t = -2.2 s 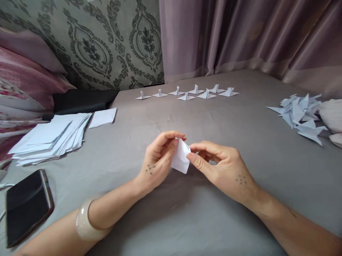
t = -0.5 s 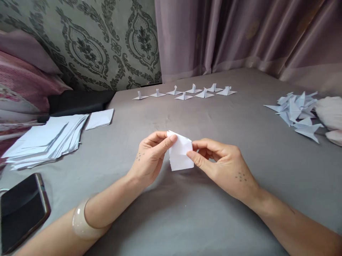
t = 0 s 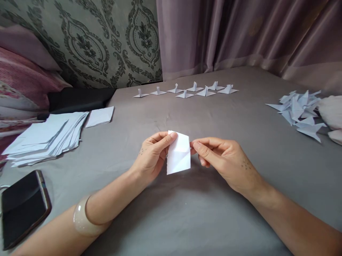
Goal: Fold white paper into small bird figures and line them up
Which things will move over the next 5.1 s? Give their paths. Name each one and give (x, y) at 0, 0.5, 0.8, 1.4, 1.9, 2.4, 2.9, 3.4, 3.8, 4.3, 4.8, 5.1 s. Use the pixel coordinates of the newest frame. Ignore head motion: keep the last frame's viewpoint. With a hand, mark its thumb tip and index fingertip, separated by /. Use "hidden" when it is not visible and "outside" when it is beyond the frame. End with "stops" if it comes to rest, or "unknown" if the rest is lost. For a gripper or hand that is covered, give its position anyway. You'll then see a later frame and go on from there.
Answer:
white folded origami paper: (178, 153) (181, 153) (182, 153) (185, 153) (182, 159) (190, 158) (184, 163) (174, 156) (179, 155) (173, 151) (176, 142) (169, 139)
left hand: (177, 134)/(175, 138) (180, 138)/(177, 140) (180, 141)/(178, 142) (182, 142)/(178, 145) (179, 139)/(176, 137) (184, 145)/(188, 149) (187, 143)/(180, 148) (176, 138)/(171, 141) (174, 140)/(174, 143) (170, 134)/(164, 139) (175, 143)/(170, 136) (162, 132)/(158, 125)
right hand: (194, 145)/(188, 146) (191, 149)/(188, 144) (193, 146)/(190, 147) (195, 148)/(197, 155) (194, 152)/(191, 157) (198, 150)/(203, 157) (190, 145)/(196, 152) (173, 141)/(178, 143) (178, 139)/(182, 145) (170, 149)/(177, 138) (179, 138)/(184, 135) (181, 142)/(186, 136)

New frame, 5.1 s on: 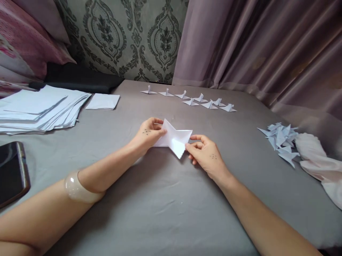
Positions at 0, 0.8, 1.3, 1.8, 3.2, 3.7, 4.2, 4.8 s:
white folded origami paper: (174, 139) (171, 128) (169, 131) (170, 131) (173, 133) (175, 133) (175, 131) (172, 132)
left hand: (169, 131)/(165, 124) (177, 140)/(176, 140) (169, 144)/(166, 150) (173, 144)/(168, 148) (172, 139)/(169, 144) (172, 139)/(169, 144) (169, 140)/(169, 144) (167, 139)/(165, 140)
right hand: (185, 144)/(189, 140) (184, 148)/(177, 143) (185, 145)/(177, 142) (181, 145)/(178, 146) (185, 145)/(183, 149) (189, 146)/(188, 151) (186, 151)/(177, 152) (188, 155)/(181, 160)

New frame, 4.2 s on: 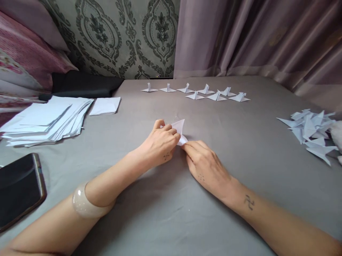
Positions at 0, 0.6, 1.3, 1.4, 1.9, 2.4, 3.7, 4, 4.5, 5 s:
white folded origami paper: (178, 132) (175, 132) (176, 133) (177, 133) (178, 132) (179, 133) (192, 133) (192, 132) (187, 132) (186, 131)
left hand: (172, 142)/(173, 145) (169, 141)/(168, 141) (175, 142)/(170, 142) (176, 141)/(172, 143) (177, 140)/(173, 141) (176, 139)/(174, 140) (181, 149)/(179, 148) (180, 147)/(178, 149) (177, 143)/(176, 147) (176, 143)/(174, 148)
right hand: (192, 153)/(181, 154) (193, 157)/(186, 162) (192, 157)/(185, 161) (192, 157)/(185, 161) (184, 154)/(182, 154) (179, 155)/(181, 147) (199, 148)/(193, 151) (193, 145)/(193, 149) (191, 137)/(195, 145) (189, 136)/(195, 143)

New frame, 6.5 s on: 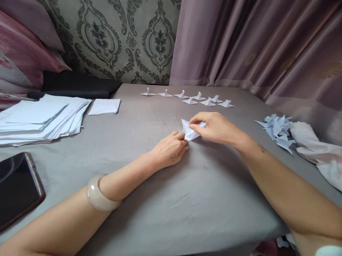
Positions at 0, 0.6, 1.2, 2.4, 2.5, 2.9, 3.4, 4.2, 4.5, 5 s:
white folded origami paper: (190, 131) (192, 129) (188, 130) (189, 130) (188, 130) (188, 129) (194, 131) (210, 143) (204, 146) (204, 149)
left hand: (187, 147)/(186, 149) (190, 148)/(190, 143) (191, 152)/(190, 145) (188, 150)/(187, 148) (189, 150)/(188, 146) (187, 142)/(188, 142) (188, 144)/(190, 139) (200, 138)/(197, 140) (201, 141)/(201, 141) (201, 142)/(204, 143)
right hand: (194, 128)/(193, 130) (199, 140)/(193, 140) (198, 143)/(191, 141) (197, 147)/(192, 144) (197, 146)/(192, 142) (200, 138)/(196, 131) (199, 134)/(196, 138) (222, 133)/(216, 131) (207, 141)/(203, 138) (210, 143)/(206, 143)

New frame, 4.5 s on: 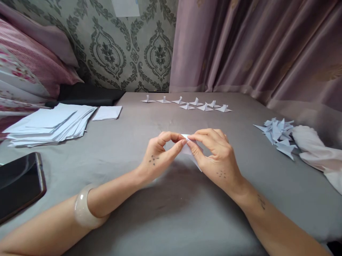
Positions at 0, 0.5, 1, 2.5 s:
white folded origami paper: (189, 147) (188, 149) (190, 152) (188, 162)
left hand: (186, 142)/(186, 143) (185, 143)/(188, 144) (183, 142)/(182, 144) (182, 146)/(179, 150)
right hand: (192, 143)/(188, 140) (194, 144)/(189, 144) (197, 143)/(195, 145) (189, 146)/(186, 152)

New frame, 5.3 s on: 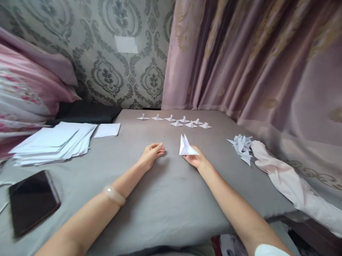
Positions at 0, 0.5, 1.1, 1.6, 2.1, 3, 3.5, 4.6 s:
white folded origami paper: hidden (169, 150) (166, 147) (163, 148) (164, 148) (166, 145) (165, 138) (164, 138)
left hand: (165, 143)/(163, 146) (166, 147)/(165, 145) (162, 145)/(162, 144) (162, 145)/(161, 145) (161, 145)/(160, 146) (160, 149)/(163, 142) (162, 144)/(161, 143) (158, 141)/(156, 141)

